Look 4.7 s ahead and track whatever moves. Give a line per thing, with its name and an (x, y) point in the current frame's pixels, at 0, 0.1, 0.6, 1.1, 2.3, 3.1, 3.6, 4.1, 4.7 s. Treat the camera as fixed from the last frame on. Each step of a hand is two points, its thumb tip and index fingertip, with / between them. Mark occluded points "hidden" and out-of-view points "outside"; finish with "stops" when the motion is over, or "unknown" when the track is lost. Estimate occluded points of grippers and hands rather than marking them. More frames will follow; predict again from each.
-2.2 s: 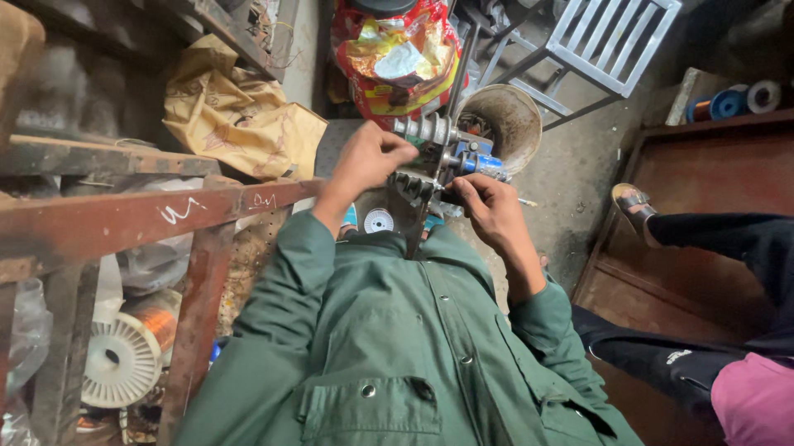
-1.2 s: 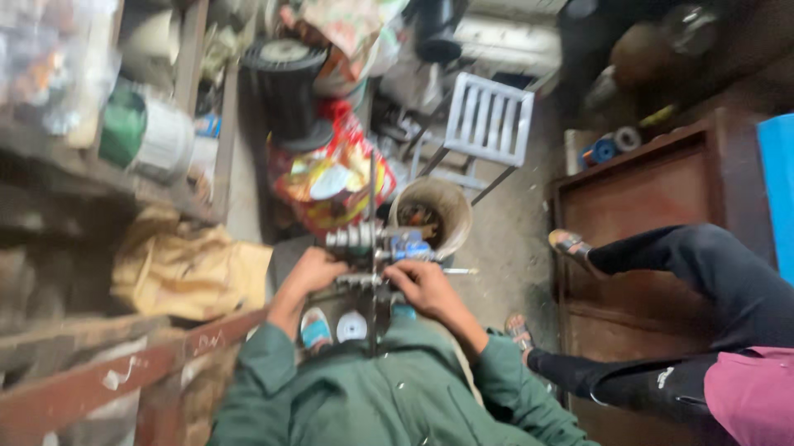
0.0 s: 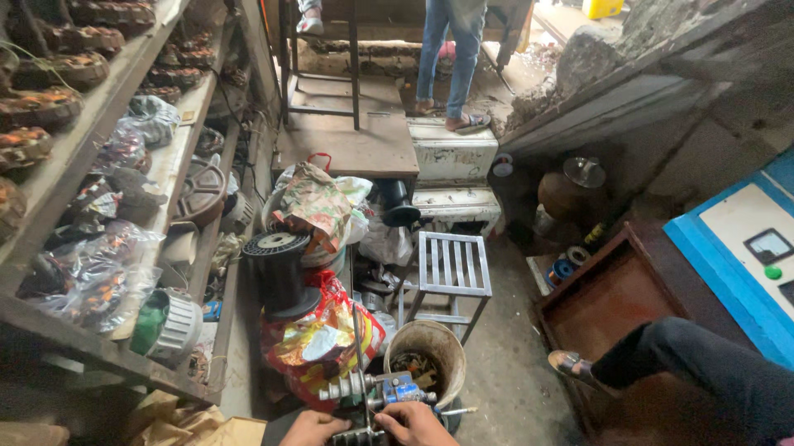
stepped metal coil former: (352, 408) (352, 406) (351, 396) (351, 396) (358, 397) (355, 425) hidden hidden hidden
left hand: (350, 425)/(352, 418) (346, 425)/(352, 416) (355, 421)/(355, 409) (351, 414)/(346, 408) (344, 417)/(343, 420) (338, 412)/(328, 433) unknown
right hand: (381, 421)/(385, 421) (381, 419)/(386, 424) (380, 415)/(386, 423) (380, 416)/(387, 421) (391, 427)/(392, 426) outside outside outside outside

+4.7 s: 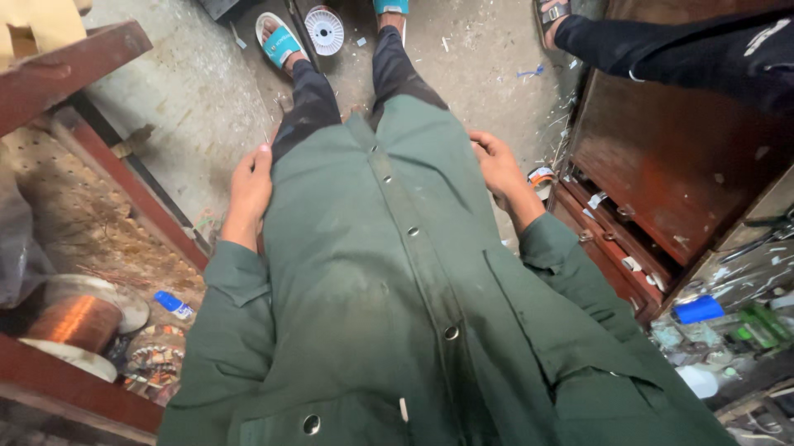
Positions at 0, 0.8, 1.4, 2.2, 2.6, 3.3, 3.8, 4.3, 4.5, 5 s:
left hand: (263, 147)/(269, 147) (309, 245)/(308, 233) (281, 268)/(289, 252) (412, 105)/(394, 138) (428, 96)/(414, 70) (465, 131)/(464, 111) (445, 184)/(456, 179) (456, 173)/(445, 160) (464, 181)/(453, 168) (454, 173)/(442, 163)
right hand: (469, 145)/(460, 139) (521, 176)/(507, 161) (540, 182)/(516, 180) (508, 111)/(500, 100) (466, 109)/(462, 102) (460, 135)/(443, 134) (468, 187)/(438, 185) (455, 205)/(455, 202) (432, 195)/(433, 181) (425, 176)/(426, 159)

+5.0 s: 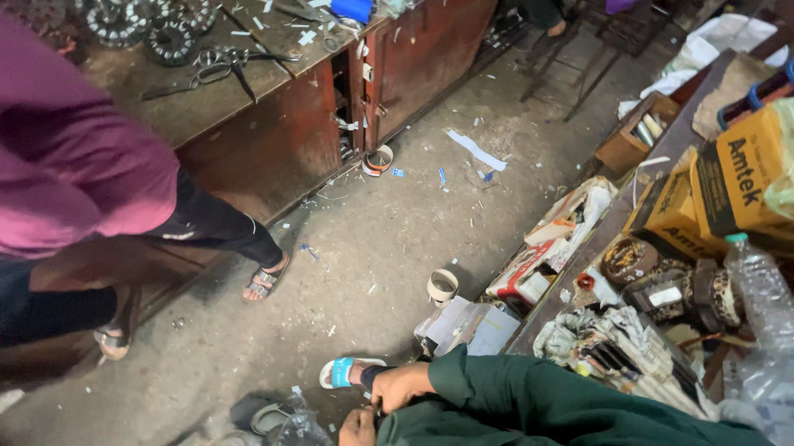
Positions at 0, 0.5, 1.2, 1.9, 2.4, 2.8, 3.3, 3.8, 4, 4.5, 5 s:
left hand: (370, 394)/(373, 401) (363, 438)/(374, 441) outside outside outside outside outside outside outside outside outside
right hand: (387, 416)/(377, 418) (386, 425)/(377, 419) outside outside outside outside outside outside outside outside outside

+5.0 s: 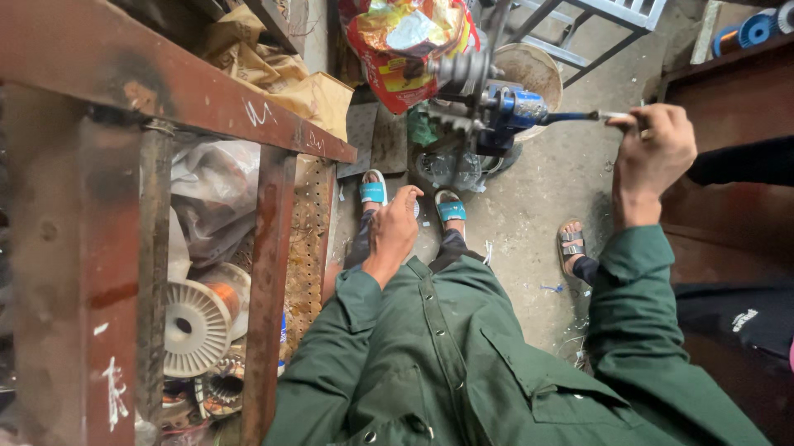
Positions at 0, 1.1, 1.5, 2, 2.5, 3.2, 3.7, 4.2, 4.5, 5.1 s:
blue winder crank with metal handle: (583, 116) (537, 140) (550, 171) (588, 91) (555, 102) (573, 150) (570, 76) (538, 155) (562, 162) (563, 82)
right hand: (617, 112)/(638, 116) (544, 143)/(552, 144) (570, 181)/(578, 180) (637, 71)/(642, 73) (552, 114)/(566, 109) (601, 163)/(611, 159) (590, 69)/(603, 61) (542, 162)/(552, 166) (583, 176)/(594, 175) (582, 76)/(597, 70)

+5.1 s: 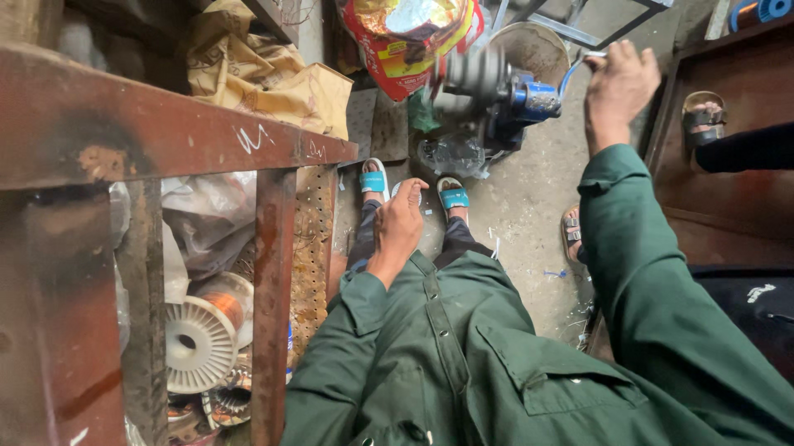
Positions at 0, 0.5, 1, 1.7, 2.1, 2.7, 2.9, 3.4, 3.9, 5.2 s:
blue winder crank with metal handle: (573, 66) (546, 151) (601, 93) (542, 136) (582, 142) (566, 76) (553, 121) (582, 146) (579, 66) (600, 81)
right hand: (595, 61)/(611, 54) (551, 165)/(564, 166) (642, 86)/(652, 79) (547, 145)/(554, 144) (612, 157)/(621, 154) (574, 87)/(585, 78) (551, 129)/(561, 125) (604, 166)/(613, 161) (601, 64)/(609, 51) (625, 94)/(648, 50)

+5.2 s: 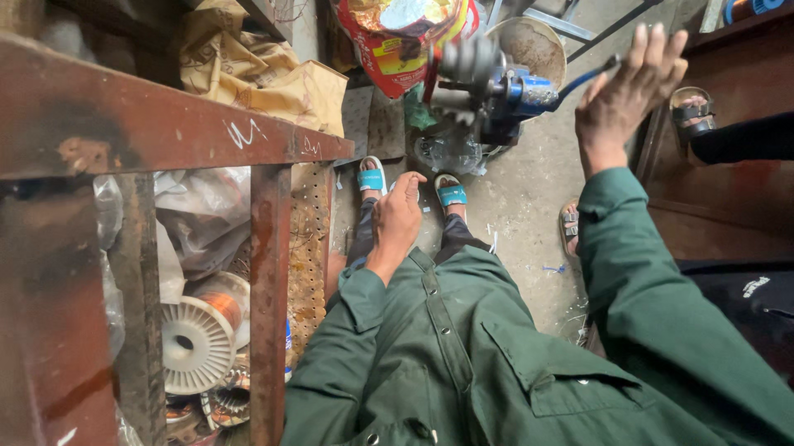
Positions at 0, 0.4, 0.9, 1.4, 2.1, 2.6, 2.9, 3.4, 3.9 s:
blue winder crank with metal handle: (593, 73) (562, 69) (542, 137) (582, 124) (560, 76) (541, 138) (559, 150) (589, 90) (577, 60)
right hand: (619, 86)/(641, 42) (567, 105)/(589, 51) (542, 153)/(552, 150) (624, 105)/(622, 121) (569, 112)/(596, 53) (538, 161)/(553, 151) (562, 167)/(578, 159) (623, 99)/(632, 79) (589, 56)/(601, 45)

